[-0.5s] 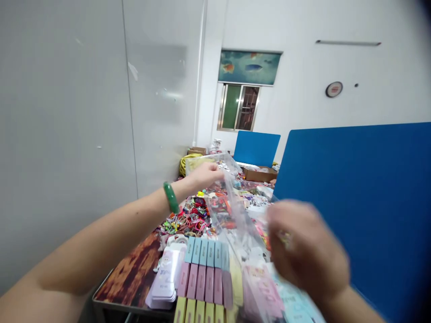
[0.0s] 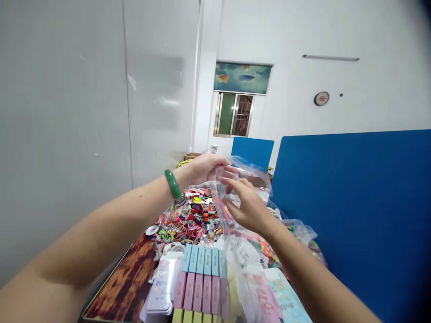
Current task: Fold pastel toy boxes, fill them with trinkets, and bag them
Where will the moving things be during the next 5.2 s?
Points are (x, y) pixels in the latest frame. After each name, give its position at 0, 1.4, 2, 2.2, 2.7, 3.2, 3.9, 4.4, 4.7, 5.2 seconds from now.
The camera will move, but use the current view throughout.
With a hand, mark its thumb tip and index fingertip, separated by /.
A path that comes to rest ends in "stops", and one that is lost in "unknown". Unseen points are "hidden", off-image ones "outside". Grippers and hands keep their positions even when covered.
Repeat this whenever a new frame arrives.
clear plastic bag: (244, 229) (229, 158) (212, 220) (210, 219) (208, 218) (203, 217) (203, 218) (204, 218) (203, 219) (206, 232)
left hand: (230, 165)/(233, 170) (204, 165)/(210, 158) (182, 256)/(195, 252) (180, 261)/(193, 254) (179, 270)/(190, 260) (178, 260)/(182, 244) (183, 250)/(192, 241) (191, 229)/(195, 239) (201, 245)/(204, 237) (176, 270)/(175, 277)
right hand: (228, 198)/(222, 186) (255, 172)/(248, 161) (226, 260)/(222, 250) (226, 262)/(222, 251) (226, 268)/(222, 271) (225, 246)/(229, 235) (227, 250)/(225, 255) (228, 249)/(226, 255) (227, 250)/(225, 255) (234, 280)/(226, 276)

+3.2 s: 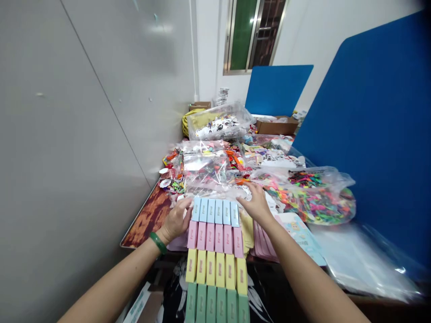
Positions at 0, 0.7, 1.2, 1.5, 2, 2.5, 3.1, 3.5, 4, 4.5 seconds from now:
clear plastic bag: (212, 170) (213, 171) (214, 172) (213, 172) (216, 186) (218, 190) (219, 188) (218, 188) (219, 188) (220, 201)
left hand: (189, 210)/(191, 198) (194, 202)/(202, 194) (200, 183)/(206, 191) (212, 198)/(215, 190) (187, 221)/(187, 227) (190, 221)/(188, 202) (197, 208)/(199, 206) (197, 210)/(200, 209) (191, 218)/(191, 206) (184, 241)/(192, 237)
right hand: (239, 197)/(243, 186) (242, 201)/(239, 205) (242, 201)/(240, 205) (241, 201)/(239, 205) (249, 228)/(241, 224) (242, 221)/(246, 209) (239, 208)/(234, 206) (239, 211)/(236, 218) (247, 222)/(256, 211) (251, 258)/(242, 252)

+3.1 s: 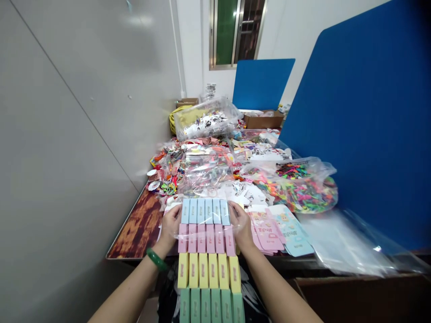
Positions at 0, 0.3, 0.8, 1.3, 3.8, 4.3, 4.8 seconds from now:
clear plastic bag: (208, 187) (208, 186) (209, 186) (210, 200) (211, 243) (221, 295) (241, 305)
left hand: (186, 210)/(189, 207) (187, 212)/(190, 210) (181, 221)/(180, 208) (174, 245)/(182, 241) (175, 257)/(180, 235) unknown
right hand: (229, 206)/(224, 204) (229, 208)/(227, 216) (237, 219)/(246, 207) (243, 256)/(233, 250) (240, 259)/(232, 248) unknown

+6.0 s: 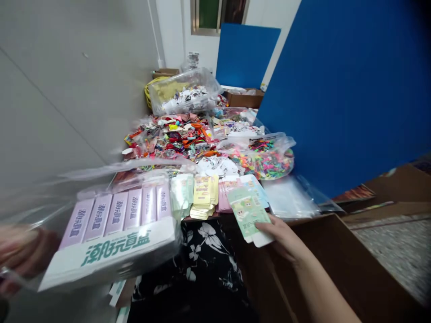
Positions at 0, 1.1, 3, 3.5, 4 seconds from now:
display tray of pastel toy boxes: hidden hidden (98, 246) (112, 227) (168, 232)
clear plastic bag: hidden hidden (88, 239) (103, 223) (169, 218)
flat green toy carton: (251, 215) (186, 188) (179, 184) (179, 184) hidden
right hand: (255, 225)/(246, 217) (205, 184)/(191, 184) (168, 203)/(170, 199) (170, 194)/(173, 197) (219, 181)/(223, 190)

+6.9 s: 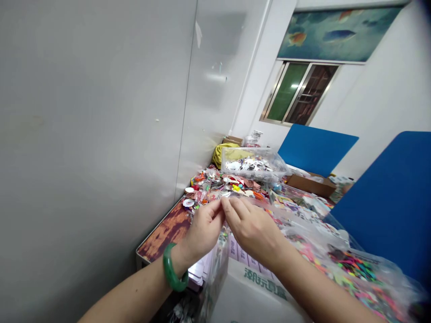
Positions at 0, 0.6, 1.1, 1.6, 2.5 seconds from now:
display tray of pastel toy boxes: (253, 289) (259, 314) (263, 316) (270, 316) (261, 300)
clear plastic bag: (255, 278) (260, 294) (263, 298) (269, 296) (261, 312)
left hand: (230, 206)/(238, 210) (229, 208)/(231, 203) (232, 214)/(233, 209) (230, 221)/(228, 217) (191, 281)/(197, 297)

